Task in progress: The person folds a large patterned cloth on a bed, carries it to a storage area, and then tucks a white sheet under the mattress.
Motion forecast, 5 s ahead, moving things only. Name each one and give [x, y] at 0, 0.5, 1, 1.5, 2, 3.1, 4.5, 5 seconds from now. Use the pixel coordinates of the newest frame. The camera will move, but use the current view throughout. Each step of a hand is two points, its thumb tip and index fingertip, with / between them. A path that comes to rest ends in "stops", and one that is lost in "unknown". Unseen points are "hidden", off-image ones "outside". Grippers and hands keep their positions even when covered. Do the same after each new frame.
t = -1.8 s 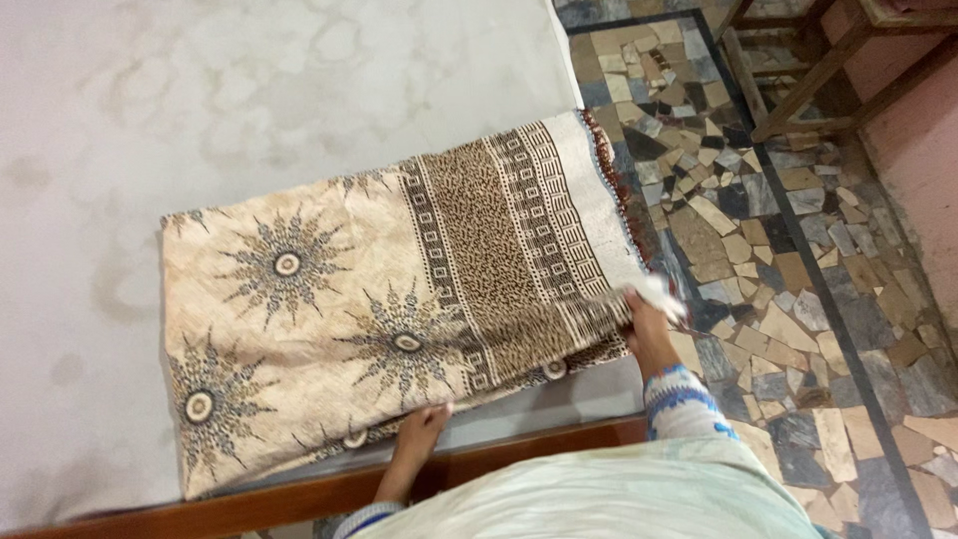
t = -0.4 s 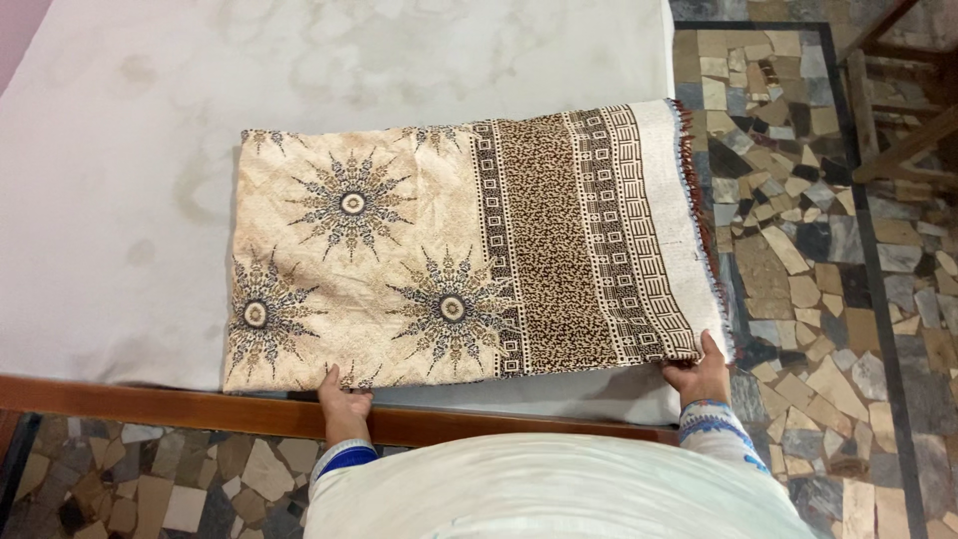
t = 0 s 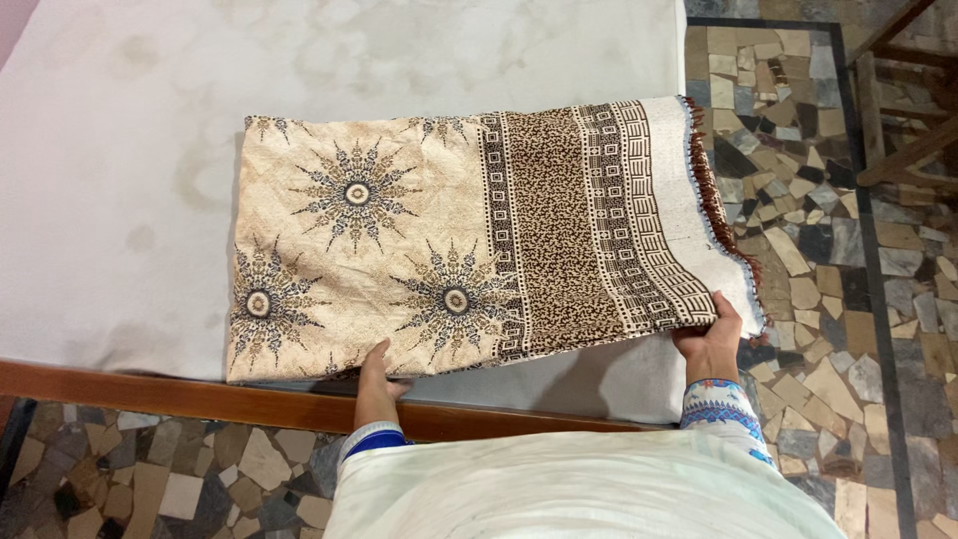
beige and brown patterned cloth: [472, 247] [485, 243] [464, 240] [422, 287] [439, 289] [527, 312] [490, 304] [485, 300]
left hand: [385, 340]/[379, 350] [290, 347]/[295, 348] [157, 283]/[126, 274] [133, 346]/[101, 331] [316, 276]/[288, 223] [533, 459]/[553, 427] [476, 399]/[480, 386] [531, 388]/[519, 357]
right hand: [717, 295]/[699, 285] [753, 295]/[734, 286] [753, 326]/[742, 314] [620, 397]/[612, 411] [634, 413]/[626, 423] [591, 401]/[608, 384] [510, 424]/[516, 394] [546, 435]/[563, 398]

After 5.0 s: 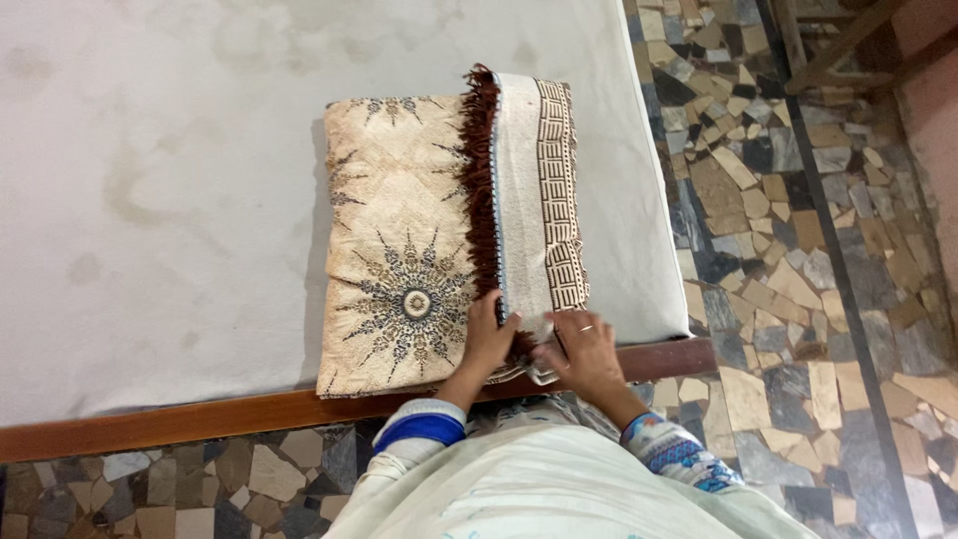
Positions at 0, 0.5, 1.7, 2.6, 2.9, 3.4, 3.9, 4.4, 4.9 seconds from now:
beige and brown patterned cloth: [454, 240] [437, 245] [364, 269] [326, 289] [336, 274] [351, 213] [344, 231] [353, 290] [310, 316]
left hand: [520, 315]/[500, 291] [509, 314]/[498, 276] [405, 377]/[388, 359] [318, 365]/[273, 342] [377, 375]/[307, 340] [370, 319]/[313, 294] [301, 332]/[260, 340] [295, 393]/[267, 389] [248, 414]/[270, 406]
right hand: [546, 355]/[554, 316] [569, 343]/[562, 298] [330, 358]/[331, 305] [344, 343]/[349, 316] [313, 248]/[319, 205] [302, 173]/[306, 139] [325, 211]/[331, 171] [417, 400]/[389, 360] [388, 453]/[360, 404]

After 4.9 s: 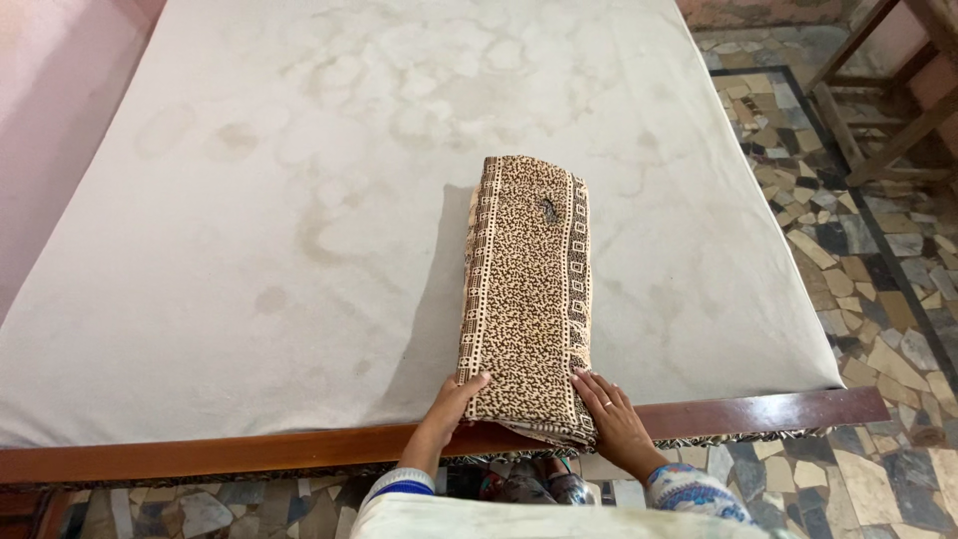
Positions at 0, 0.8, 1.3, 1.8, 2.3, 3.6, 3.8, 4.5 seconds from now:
beige and brown patterned cloth: [527, 299] [480, 367] [484, 379] [527, 372] [557, 297] [570, 324] [567, 313] [570, 312]
left hand: [485, 376]/[485, 380] [391, 391]/[374, 340] [442, 373]/[426, 335] [470, 389]/[463, 350] [512, 336]/[497, 330] [539, 276]/[530, 261] [534, 280]/[530, 262] [560, 278]/[510, 257]
right hand: [592, 427]/[573, 376] [584, 439]/[570, 397] [597, 472]/[559, 399] [586, 390]/[598, 350] [618, 344]/[625, 328] [574, 261]/[587, 267] [575, 254]/[576, 248] [570, 277]/[585, 256]

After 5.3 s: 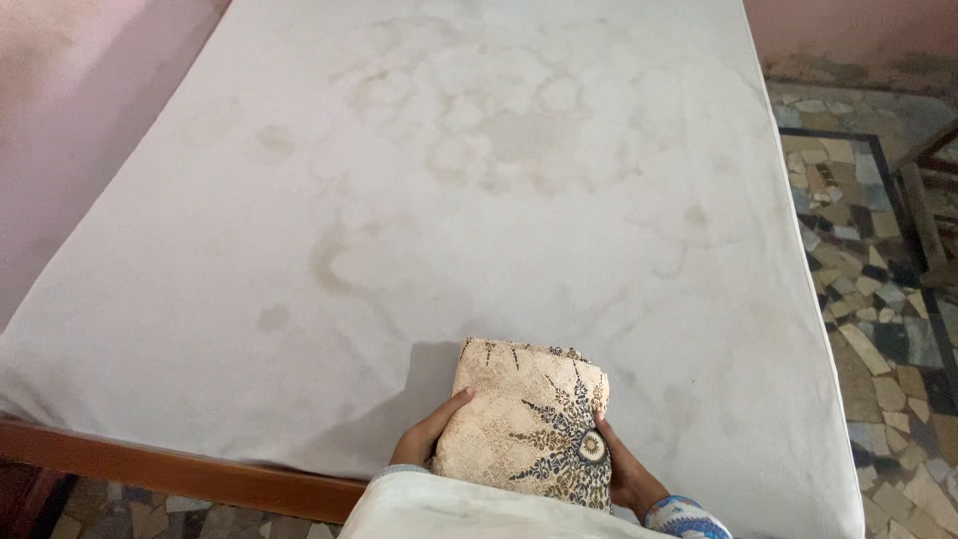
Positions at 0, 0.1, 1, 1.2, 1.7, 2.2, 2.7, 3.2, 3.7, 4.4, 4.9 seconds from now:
beige and brown patterned cloth: [527, 424] [524, 427] outside outside outside outside outside outside outside outside outside
left hand: [469, 390]/[467, 409] [465, 398]/[463, 414] outside/[296, 536] outside outside outside outside outside outside outside outside
right hand: [597, 413]/[566, 434] [593, 414]/[565, 436] [405, 445]/[407, 463] [312, 480]/[321, 490] outside outside outside outside outside outside outside

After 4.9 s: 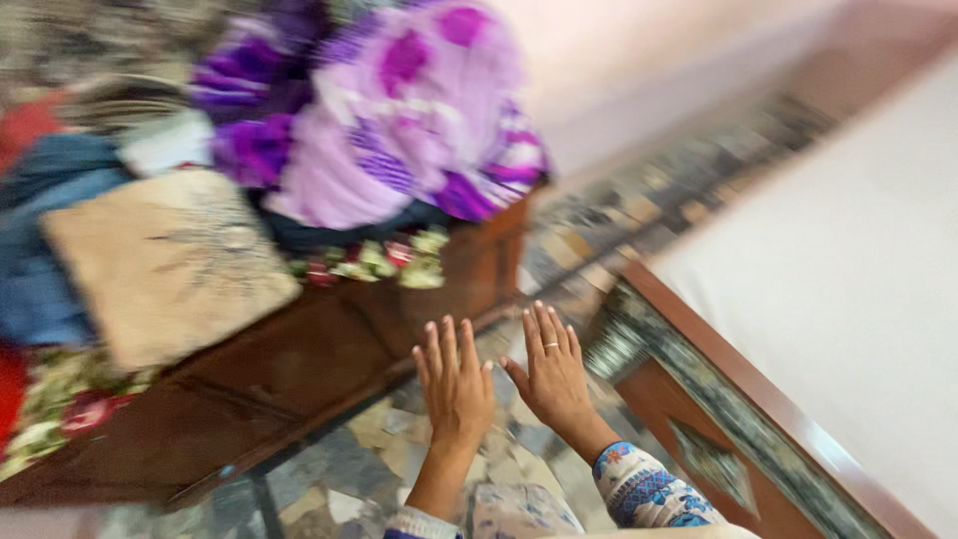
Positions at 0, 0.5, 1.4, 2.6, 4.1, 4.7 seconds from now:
left hand: [487, 366]/[462, 324] [834, 475]/[867, 418] outside outside outside outside
right hand: [505, 363]/[528, 315] [859, 488]/[935, 472] outside unknown

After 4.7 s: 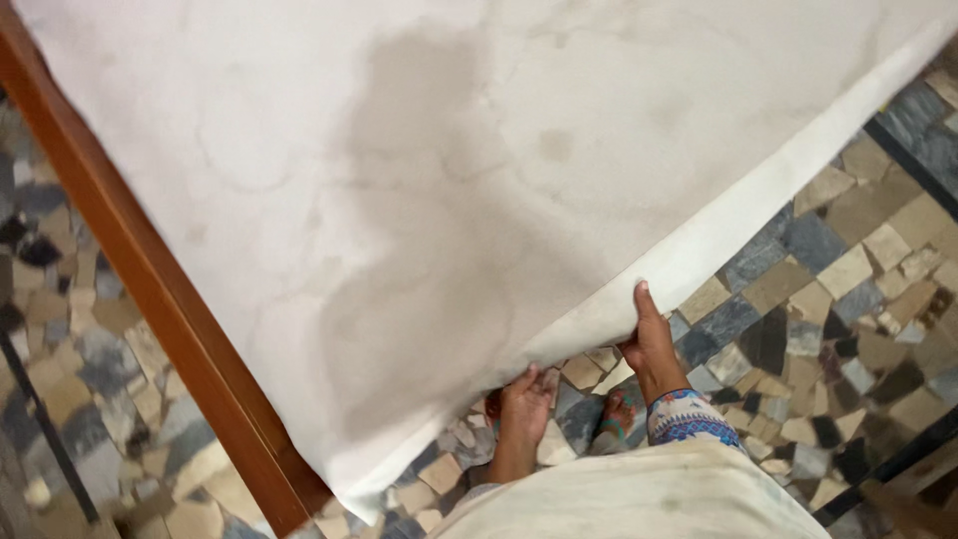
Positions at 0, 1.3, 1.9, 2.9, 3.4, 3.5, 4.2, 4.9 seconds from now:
white bed sheet: [427, 172] [427, 172] [427, 172] [427, 172] [427, 172] [427, 172] [427, 172] [525, 42]
left hand: [532, 369]/[531, 362] [324, 533]/[346, 507] [339, 498]/[354, 507] [494, 434]/[494, 406] [573, 339]/[547, 298] [607, 310]/[553, 272] [610, 298]/[528, 272] [733, 158]/[755, 118]
right hand: [642, 285]/[629, 289] [491, 456]/[490, 457] [344, 523]/[366, 521] [597, 332]/[588, 328] [595, 314]/[599, 349] [614, 307]/[604, 323] [778, 170]/[744, 182] [758, 162]/[734, 195]

